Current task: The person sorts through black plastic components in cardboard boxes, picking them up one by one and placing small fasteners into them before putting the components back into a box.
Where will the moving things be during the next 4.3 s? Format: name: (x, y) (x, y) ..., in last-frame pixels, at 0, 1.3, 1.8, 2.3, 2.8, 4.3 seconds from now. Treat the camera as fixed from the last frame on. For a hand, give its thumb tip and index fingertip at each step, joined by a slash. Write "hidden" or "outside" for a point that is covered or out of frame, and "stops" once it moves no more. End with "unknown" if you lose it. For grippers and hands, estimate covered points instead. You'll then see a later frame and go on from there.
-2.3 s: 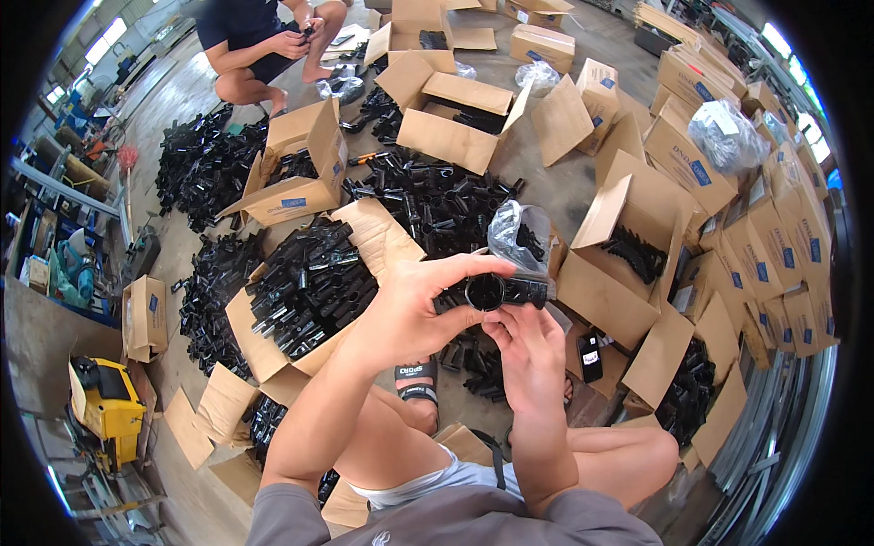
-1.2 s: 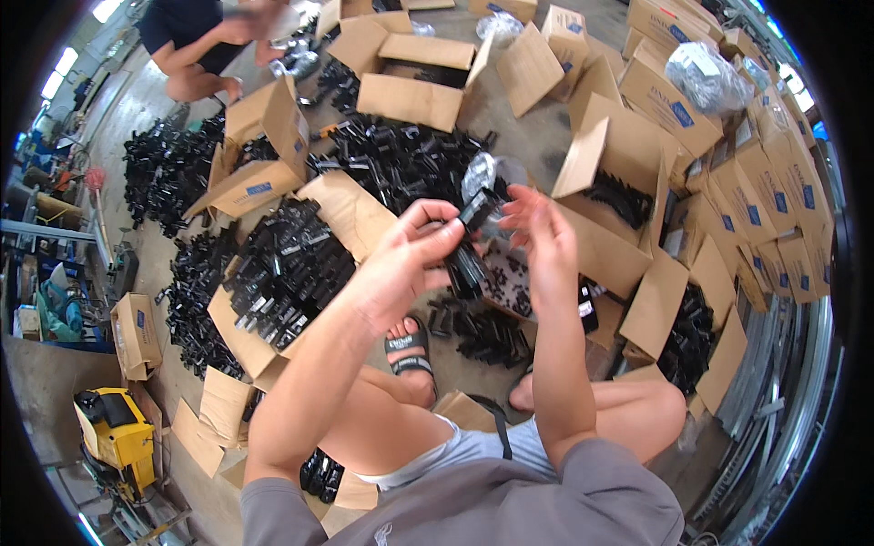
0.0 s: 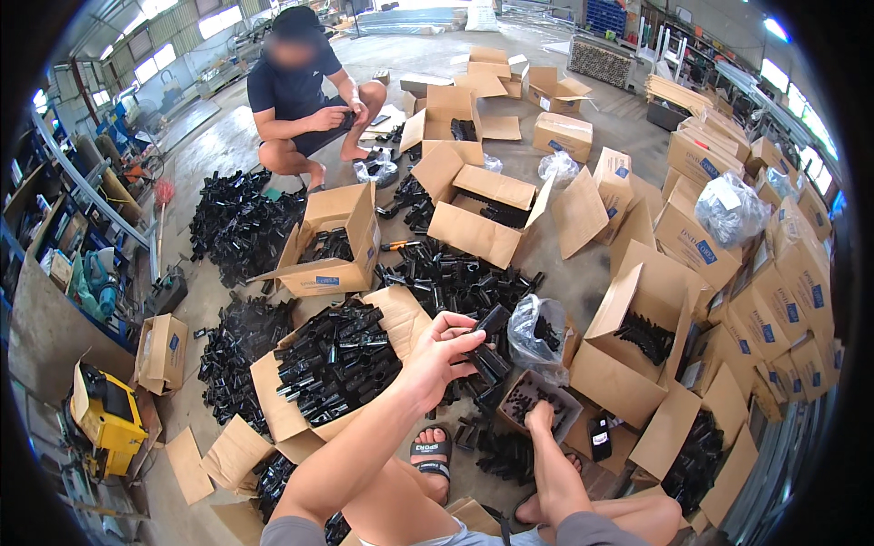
black pipe joint connector: (488, 352) (504, 338) (505, 336) (507, 335) (505, 335) (481, 354)
left hand: (478, 333)/(473, 324) (497, 350)/(488, 332) (502, 351)/(489, 333) (503, 351)/(490, 331) (502, 353)/(489, 335) (481, 363)/(484, 339)
right hand: (532, 409)/(535, 405) (511, 353)/(514, 341) (514, 351)/(515, 345) (514, 352)/(517, 344) (511, 351)/(513, 346) (502, 372)/(505, 348)

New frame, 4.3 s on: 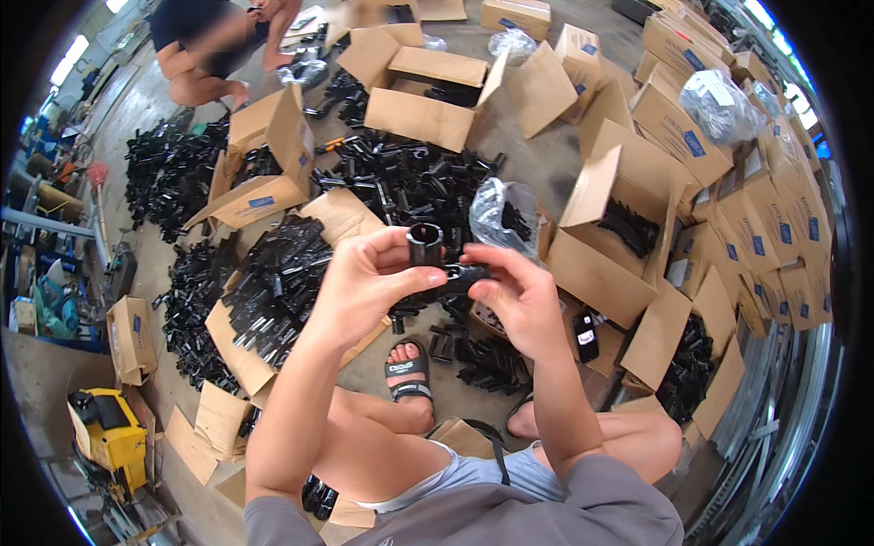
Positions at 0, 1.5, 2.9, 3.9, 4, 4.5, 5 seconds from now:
black pipe joint connector: (440, 266) (400, 222) (446, 236) (458, 258) (446, 256) (436, 253) (435, 249)
left hand: (441, 280)/(440, 246) (403, 225)/(397, 222) (445, 267)/(429, 210) (439, 250)/(443, 233) (426, 244)/(431, 225) (416, 238)/(417, 220) (415, 236)/(418, 216)
right hand: (472, 286)/(470, 253) (513, 200)/(517, 198) (487, 259)/(473, 252) (521, 234)/(512, 228) (525, 249)/(520, 247) (498, 307)/(506, 304) (514, 317)/(514, 311)

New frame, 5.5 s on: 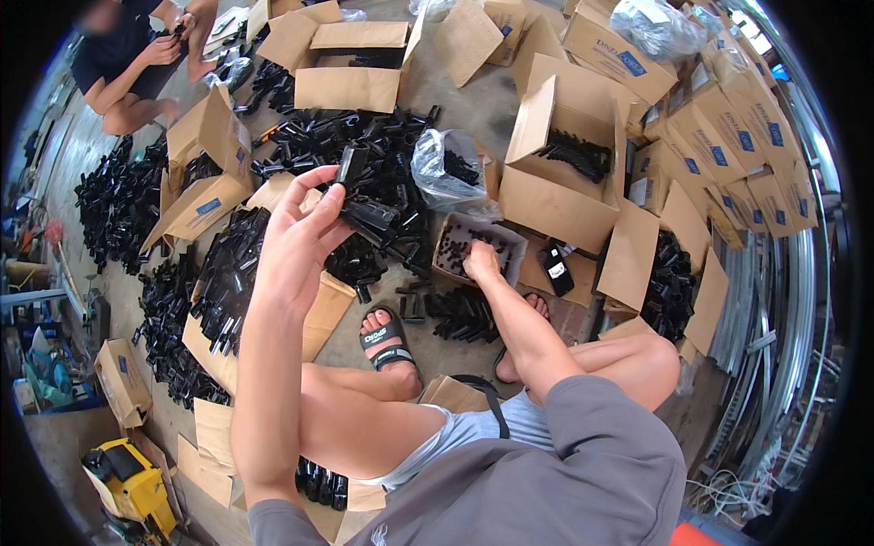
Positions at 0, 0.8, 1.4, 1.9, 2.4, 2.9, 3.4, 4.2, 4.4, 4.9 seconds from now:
black pipe joint connector: (359, 197) (392, 183) (386, 178) (377, 168) (378, 171) (390, 166) stops
small black nut: hidden (420, 185) (394, 185) (389, 177) (383, 186) hidden hidden hidden hidden hidden
left hand: (338, 189)/(341, 173) (378, 190)/(369, 165) (379, 190)/(367, 163) (372, 187)/(359, 155) (370, 190)/(357, 160) (381, 190)/(370, 158) (392, 192)/(380, 158) stops
right hand: (473, 258)/(473, 251) (420, 194)/(423, 170) (398, 190)/(407, 180) (394, 186)/(402, 184) (388, 197)/(395, 188) (402, 189)/(407, 182) (413, 184)/(419, 179) (404, 192)/(414, 178) (413, 184)/(417, 178) (414, 186)/(418, 181)

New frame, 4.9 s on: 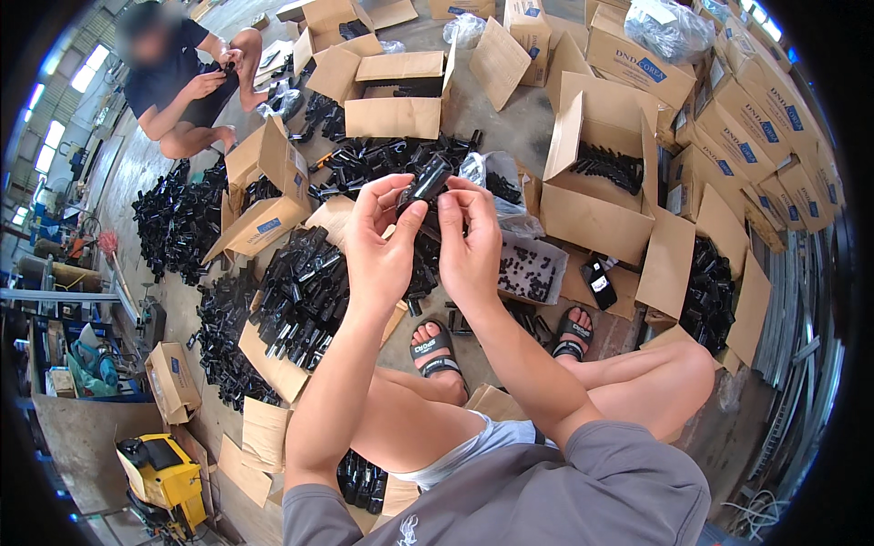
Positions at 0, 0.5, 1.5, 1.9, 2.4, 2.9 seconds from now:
black pipe joint connector: (426, 187) (450, 216) (553, 293) (482, 319) hidden hidden
left hand: (423, 207)/(409, 182) (450, 223)/(431, 187) (453, 241)/(456, 216) (443, 237)/(444, 218) (429, 238)/(432, 216) (432, 303)/(443, 258)
right hand: (442, 201)/(446, 197) (500, 223)/(473, 207) (573, 276)/(565, 275) (486, 327)/(495, 314) (499, 321)/(505, 317) (589, 285)/(602, 276)

